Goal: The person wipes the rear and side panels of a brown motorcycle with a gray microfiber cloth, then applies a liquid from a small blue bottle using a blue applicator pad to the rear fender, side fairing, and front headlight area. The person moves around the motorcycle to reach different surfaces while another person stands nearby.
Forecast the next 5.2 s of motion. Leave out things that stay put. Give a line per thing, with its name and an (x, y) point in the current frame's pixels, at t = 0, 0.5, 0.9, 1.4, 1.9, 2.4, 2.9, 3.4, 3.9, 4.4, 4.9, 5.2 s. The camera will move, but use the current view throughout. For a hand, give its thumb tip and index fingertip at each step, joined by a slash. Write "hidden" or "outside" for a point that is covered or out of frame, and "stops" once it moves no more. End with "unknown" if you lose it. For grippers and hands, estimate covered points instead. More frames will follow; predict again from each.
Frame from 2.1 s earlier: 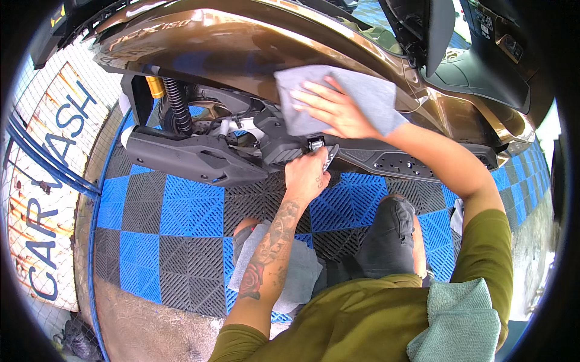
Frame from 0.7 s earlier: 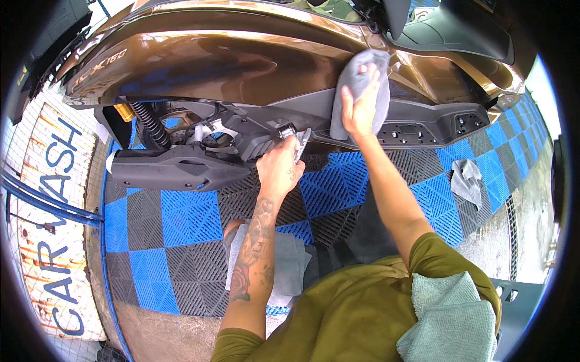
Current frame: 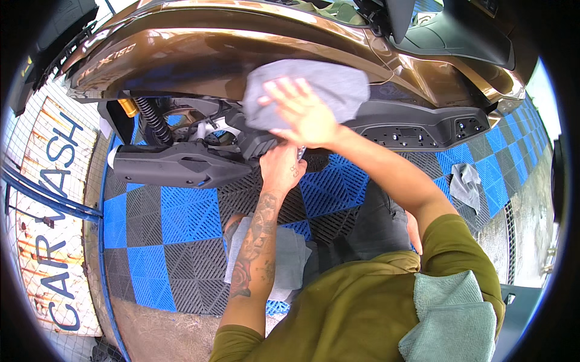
gray microfiber cloth: (310, 92) (188, 181) (354, 210) (279, 79) (373, 64) (258, 23) (378, 59) (174, 15) (131, 35) (163, 20) (94, 64) (114, 29)
gray microfiber cloth: (276, 258) (276, 258) (276, 258) (276, 258) (276, 258) (276, 258) (276, 258) (338, 311) (325, 337) outside (155, 329) (135, 315)
left hand: (298, 160)/(293, 149) (299, 161)/(298, 145) (299, 160)/(296, 148) (300, 162)/(295, 148) (301, 161)/(298, 146) (297, 164)/(294, 148) (323, 224)/(306, 212) (343, 283)/(308, 270) (295, 353)/(292, 347) outside (118, 328)/(137, 334) (101, 310)/(119, 316)
right hand: (275, 132)/(267, 101) (240, 101)/(184, 135) (371, 151)/(353, 144) (243, 119)/(235, 109) (328, 73)/(342, 44) (195, 55)/(191, 17) (352, 71)/(356, 47) (132, 22)/(144, 25) (97, 41)/(113, 49) (131, 29)/(150, 34) (67, 69)/(85, 71) (87, 68)/(99, 48)

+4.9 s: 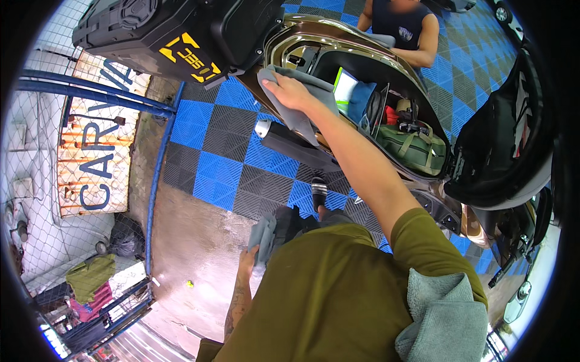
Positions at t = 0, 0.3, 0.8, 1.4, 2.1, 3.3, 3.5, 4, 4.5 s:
gray microfiber cloth: (299, 100) (346, 132) (298, 103) (307, 112) (289, 105) (287, 127) (257, 107) (357, 190) (363, 169)
gray microfiber cloth: (263, 241) (251, 232) (220, 197) (209, 174) (204, 159) (197, 166) (206, 158) (198, 147) (193, 151)
left hand: (256, 245)/(257, 245) (243, 235)/(247, 234) (207, 193)/(209, 195) (194, 174)/(197, 176) (188, 166)/(191, 161) (185, 170)/(187, 171) (190, 164)/(191, 163) (210, 167)/(215, 161) (215, 168)/(216, 161)
right hand: (265, 82)/(273, 76) (316, 141)/(322, 117) (258, 107)/(266, 85) (268, 103)/(284, 87) (247, 106)/(254, 86) (262, 129)/(263, 112) (229, 104)/(239, 95) (356, 179)/(368, 185) (363, 165)/(379, 175)

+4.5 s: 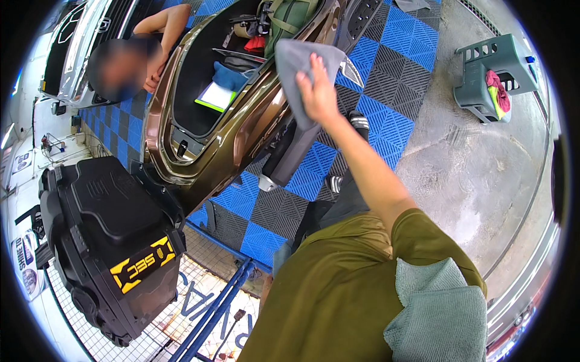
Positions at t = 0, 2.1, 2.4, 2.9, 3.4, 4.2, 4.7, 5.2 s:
gray microfiber cloth: (306, 77) (230, 208) (327, 115) (338, 34) (315, 99) (332, 168) (363, 225) (335, 244)
gray microfiber cloth: (282, 256) (282, 257) (282, 248) (294, 241) (295, 242) (234, 205) (403, 131) (350, 34)
left hand: (294, 245)/(290, 240) (279, 273)/(280, 269) (279, 263)/(277, 262) (294, 257)/(289, 263) (294, 260)/(286, 259) (339, 199)/(306, 162) (429, 149)/(387, 139) (315, 242)/(314, 248)
right hand: (299, 77)/(315, 57) (231, 192)/(236, 195) (320, 114)/(320, 110) (339, 33)/(332, 38) (317, 90)/(300, 92) (352, 143)/(335, 125) (388, 80)/(368, 113) (343, 36)/(335, 34)

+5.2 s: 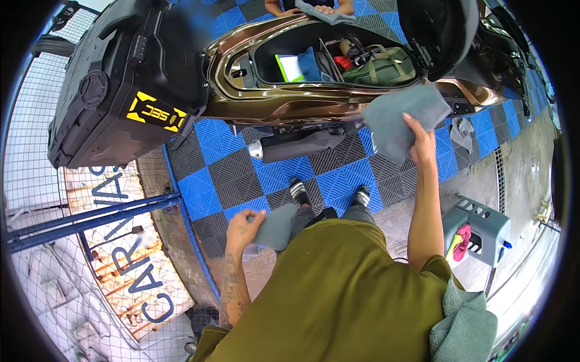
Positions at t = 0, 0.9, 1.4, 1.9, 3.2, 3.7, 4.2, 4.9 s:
gray microfiber cloth: (275, 226) (238, 228) (246, 215) (324, 179) (479, 145) (458, 155) (479, 151) (498, 197)
gray microfiber cloth: (404, 119) (304, 105) (231, 141) (471, 228) hidden hidden hidden hidden
left hand: (265, 213)/(258, 218) (230, 216)/(227, 221) (239, 207)/(236, 205) (325, 173)/(337, 152) (474, 130)/(477, 125) (455, 140)/(456, 133) (479, 149)/(481, 139) (504, 188)/(499, 192)
right hand: (400, 117)/(397, 111) (294, 125)/(298, 93) (221, 143)/(221, 134) (450, 231)/(460, 228) unknown

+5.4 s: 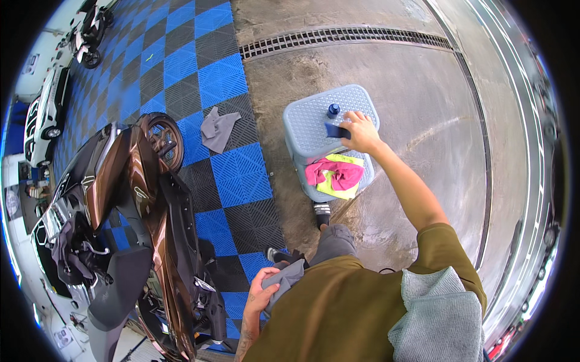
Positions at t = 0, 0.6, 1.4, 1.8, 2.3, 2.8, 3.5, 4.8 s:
gray microfiber cloth: (285, 281) (282, 301) outside outside outside outside outside outside
small blue bottle: (333, 111) (279, 185) outside outside outside outside outside outside
blue applicator pad: (337, 131) (284, 191) outside outside outside outside outside outside
left hand: (279, 285)/(278, 272) (260, 298)/(266, 289) outside outside outside outside outside outside
right hand: (347, 139)/(345, 127) (298, 189)/(290, 178) outside outside outside outside outside outside

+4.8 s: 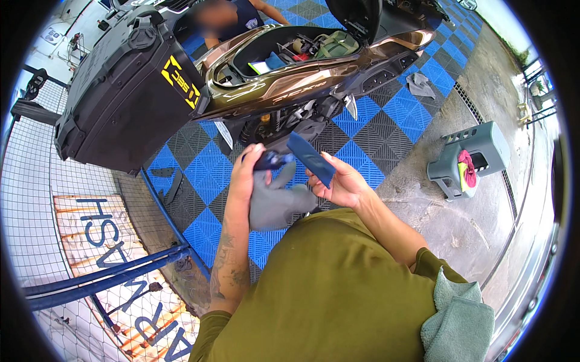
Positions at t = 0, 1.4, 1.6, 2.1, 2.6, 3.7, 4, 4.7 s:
gray microfiber cloth: (276, 201) (220, 207) (214, 206) (214, 193) (233, 181) (220, 186) (213, 191) (204, 199)
small blue bottle: (271, 160) (190, 191) (185, 189) (183, 177) (201, 165) (188, 169) (183, 175) (177, 181)
blue applicator pad: (311, 159) (220, 101) (231, 97) (224, 98) (320, 68) (321, 79) (304, 86) (251, 112)
left hand: (256, 147)/(268, 155) (179, 182)/(196, 183) (176, 179)/(191, 182) (176, 165)/(191, 170) (192, 154)/(209, 158) (181, 158)/(197, 163) (175, 163)/(191, 169) (170, 171)/(184, 177)
right hand: (325, 149)/(310, 156) (225, 113)/(230, 106) (236, 108)/(240, 100) (228, 108)/(231, 100) (314, 74)/(321, 71) (313, 87)/(321, 81) (299, 97)/(305, 88) (247, 118)/(251, 107)

